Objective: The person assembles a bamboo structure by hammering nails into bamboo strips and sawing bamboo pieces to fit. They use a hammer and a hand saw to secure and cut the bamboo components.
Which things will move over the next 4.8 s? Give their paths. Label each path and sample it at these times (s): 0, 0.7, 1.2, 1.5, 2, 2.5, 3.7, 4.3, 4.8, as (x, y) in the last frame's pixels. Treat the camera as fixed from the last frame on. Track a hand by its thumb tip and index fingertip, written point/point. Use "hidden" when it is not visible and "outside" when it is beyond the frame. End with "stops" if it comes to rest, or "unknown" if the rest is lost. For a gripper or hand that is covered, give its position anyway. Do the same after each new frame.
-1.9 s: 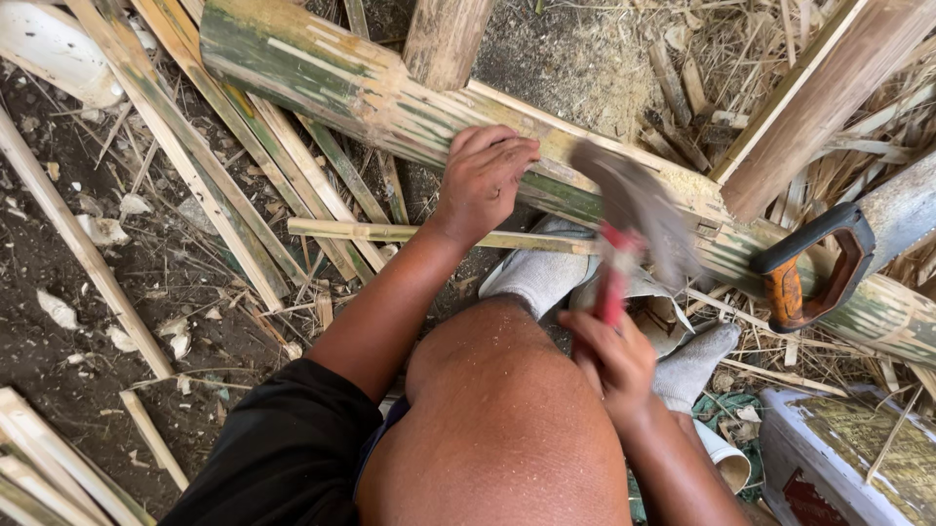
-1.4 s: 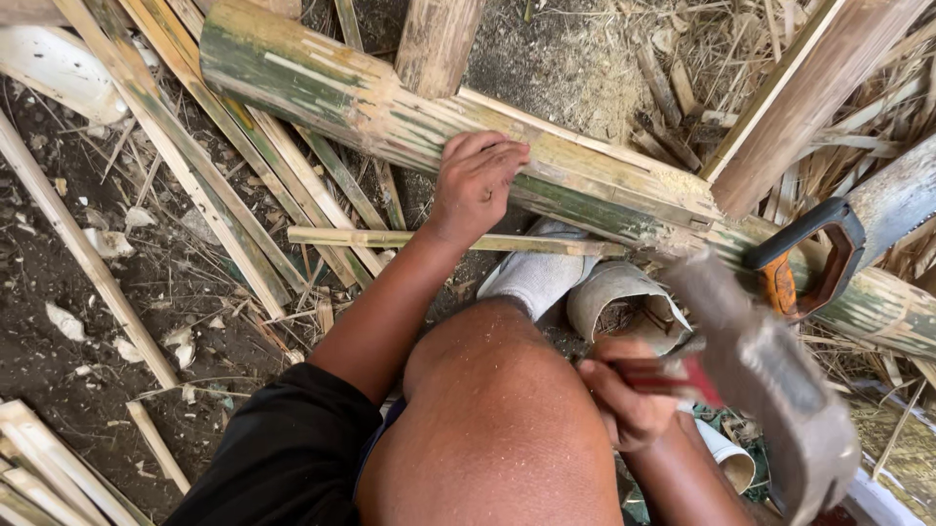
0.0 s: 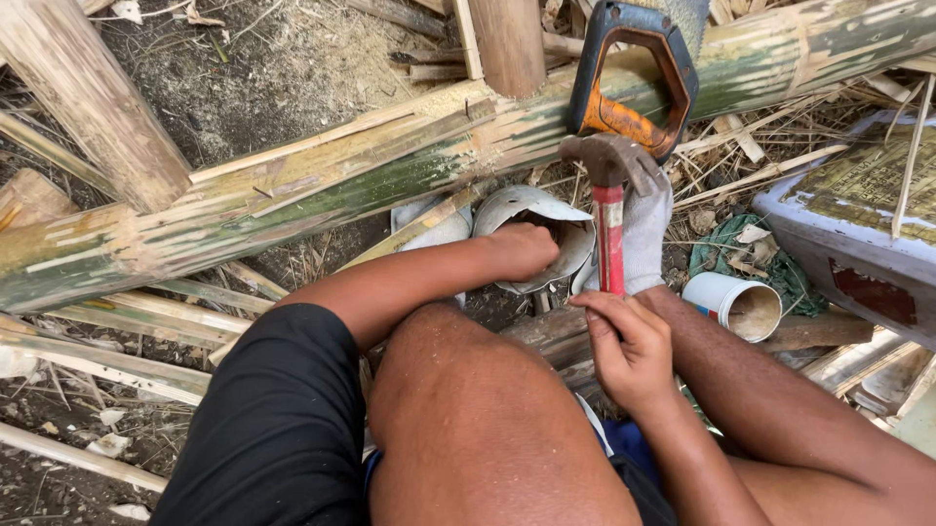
red-handled claw hammer: (610, 241) (616, 238) (583, 245) (556, 227) (538, 214) (537, 213) (574, 280) (493, 36) (288, 16)
short bamboo strip: (369, 164) (369, 164) (430, 153) (453, 147) (458, 144) (462, 144) (463, 147) (281, 126) outside
left hand: (537, 270)/(537, 265) (487, 180)/(482, 178) (423, 133)/(426, 120) (457, 136)/(457, 117) (466, 143)/(471, 133) (459, 148)/(471, 136) (464, 152)/(469, 142) (340, 131)/(347, 119) outside
right hand: (593, 311)/(580, 299) (593, 301)/(580, 292) (572, 306)/(558, 296) (550, 288)/(534, 276) (535, 267)/(521, 256) (536, 270)/(520, 257) (542, 319)/(523, 304) (469, 178)/(481, 115) (284, 117)/(295, 81)

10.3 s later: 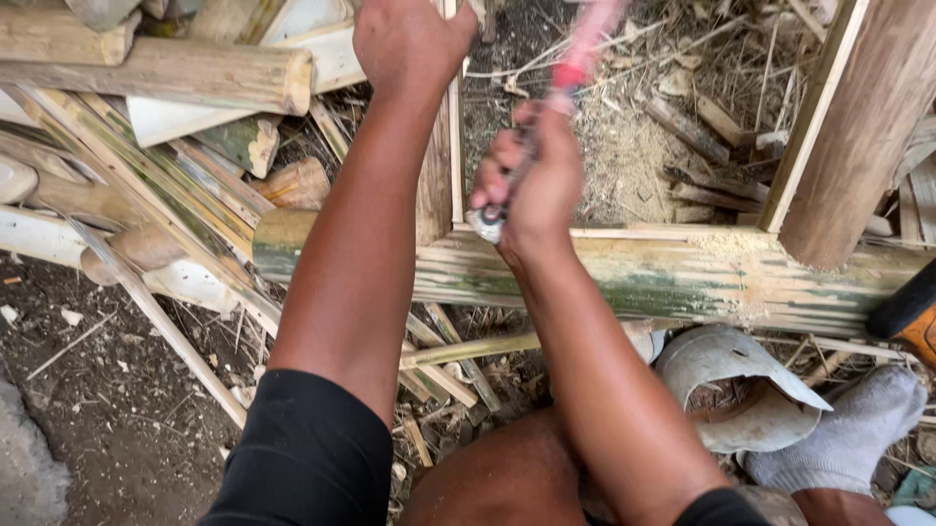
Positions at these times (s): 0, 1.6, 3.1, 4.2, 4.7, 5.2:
red-handled claw hammer: (563, 91) (597, 176) (643, 330) (649, 337) (648, 345) (517, 294)
right hand: (571, 115)/(535, 120) (590, 217)/(562, 239) (611, 342)/(577, 345) (617, 345)/(583, 350) (611, 347)/(573, 350) (549, 324)/(518, 340)

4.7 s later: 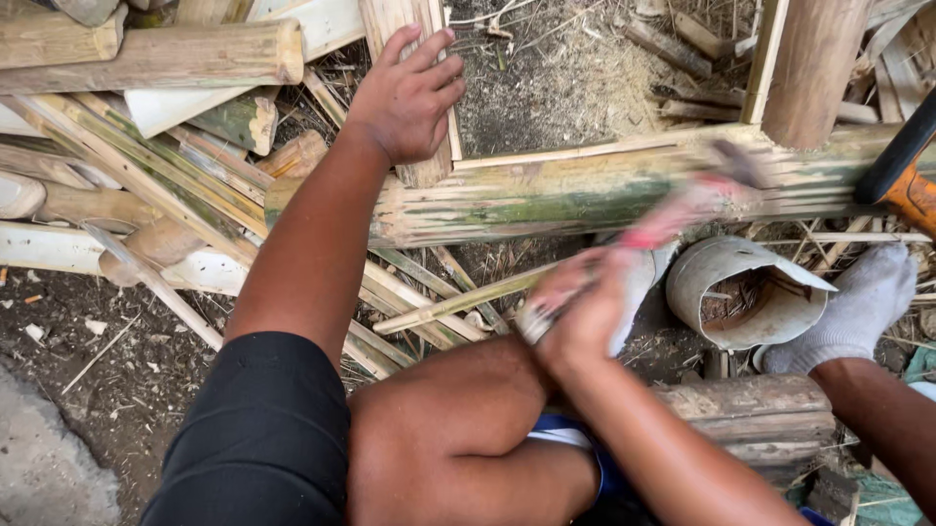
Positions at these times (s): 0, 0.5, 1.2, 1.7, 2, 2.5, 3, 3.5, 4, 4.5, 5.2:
red-handled claw hammer: (643, 234) (515, 212) (504, 201) (700, 147) (594, 113) (709, 134) (636, 160) (482, 119) (568, 99) (835, 235) outside
hand saw with orange and black handle: (907, 168) (907, 168) (907, 168) (907, 168) (907, 168) (907, 168) (907, 168) (907, 168) (907, 168) (907, 168) outside
short bamboo strip: (446, 66) (442, 64) (441, 57) outside stops
left hand: (444, 111)/(457, 80) (442, 104)/(453, 76) (439, 106)/(450, 74) (440, 161)/(431, 142) (442, 163)/(443, 138) (441, 166)/(443, 136) (441, 169)/(446, 138) (439, 170)/(445, 141) (419, 154)/(429, 129) (519, 49)/(518, 36) (853, 115)/(851, 70)
right hand: (610, 244)/(575, 255) (548, 236)/(521, 256) (519, 219)/(499, 246) (671, 163)/(630, 172) (595, 146)/(566, 165) (672, 160)/(622, 164) (608, 172)/(566, 172) (504, 147)/(481, 174) (532, 169)/(544, 167) (715, 285)/(747, 278) (824, 199)/(915, 144)

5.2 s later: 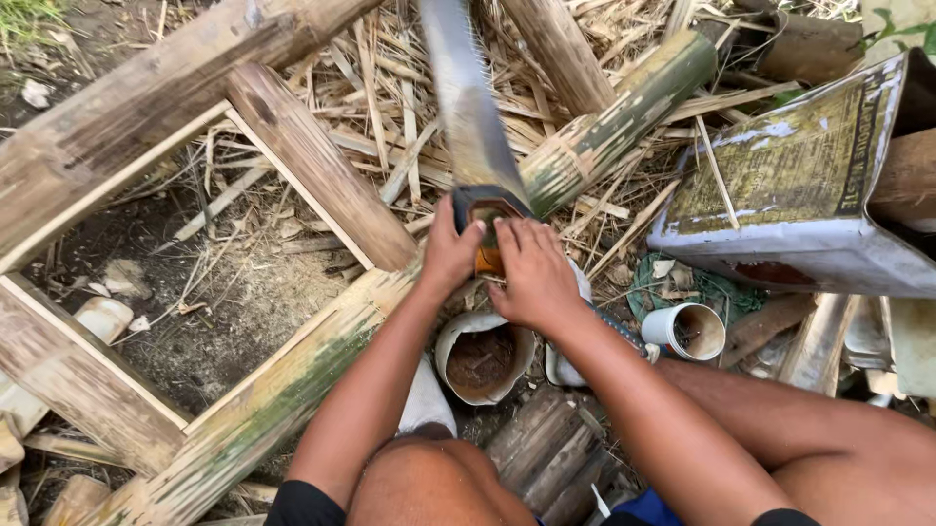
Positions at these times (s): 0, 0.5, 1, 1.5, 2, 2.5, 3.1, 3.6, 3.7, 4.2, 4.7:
hand saw with orange and black handle: (471, 124) (655, 173) (599, 244) stops
short bamboo strip: (95, 348) (95, 348) (95, 348) outside (6, 430) (33, 429) (33, 429) hidden hidden hidden hidden
long thin bamboo strip: outside outside outside outside outside outside (338, 480) (449, 221) (456, 212) (478, 213) (512, 197)
bamboo frame of poles and crosspieces: (395, 260) (395, 260) (367, 284) (350, 305) (309, 451) (320, 357) stops
left hand: (480, 219)/(463, 193) (372, 240)/(371, 221) (146, 378)/(61, 407) (82, 451)/(37, 474) outside (370, 432)/(368, 424) (421, 451)/(412, 436) (445, 281)/(434, 267) (452, 269)/(443, 256) (462, 263)/(455, 260) (515, 223)/(507, 235)
right hand: (493, 285)/(508, 231) (565, 278)/(590, 267) (444, 230)/(456, 196) (330, 241)/(358, 208) (241, 390)/(274, 352) (491, 258)/(486, 253) (462, 396)/(442, 367) (579, 178)/(587, 167) (593, 155)/(595, 144) (622, 150)/(619, 149) (610, 151)/(608, 149)

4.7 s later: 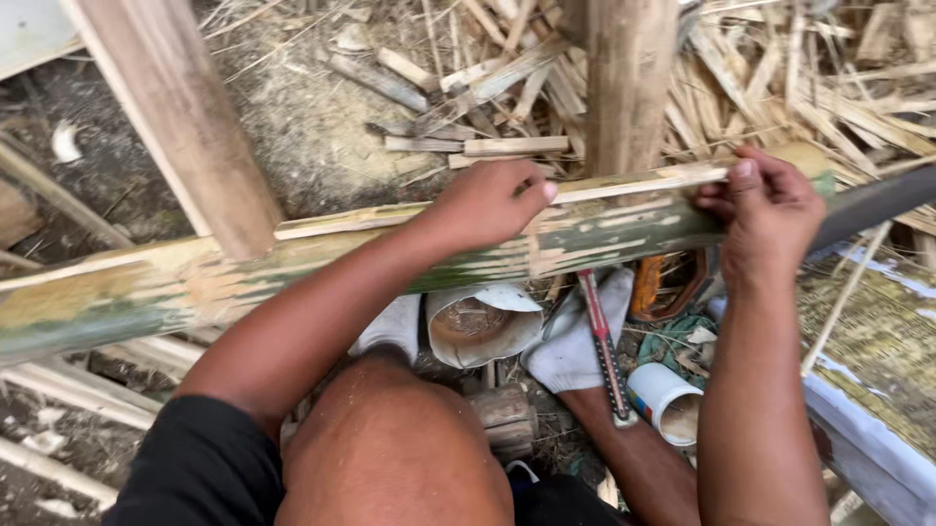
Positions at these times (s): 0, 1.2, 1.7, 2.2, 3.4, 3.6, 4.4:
hand saw with orange and black handle: (819, 226) (819, 226) (819, 226) (819, 226) (819, 226) (819, 226) (827, 199)
long thin bamboo strip: (553, 194) (528, 176) (495, 163) (495, 159) (475, 145) (472, 150) (488, 163)
left hand: (550, 190)/(534, 190) (585, 172)/(569, 192) (584, 168)/(572, 186) (581, 176)/(574, 185) (562, 161)/(553, 176) (563, 157)/(552, 167) (565, 134)/(544, 140)
right hand: (747, 157)/(746, 148) (754, 120)/(751, 115) outside outside outside outside (643, 257)/(673, 241)

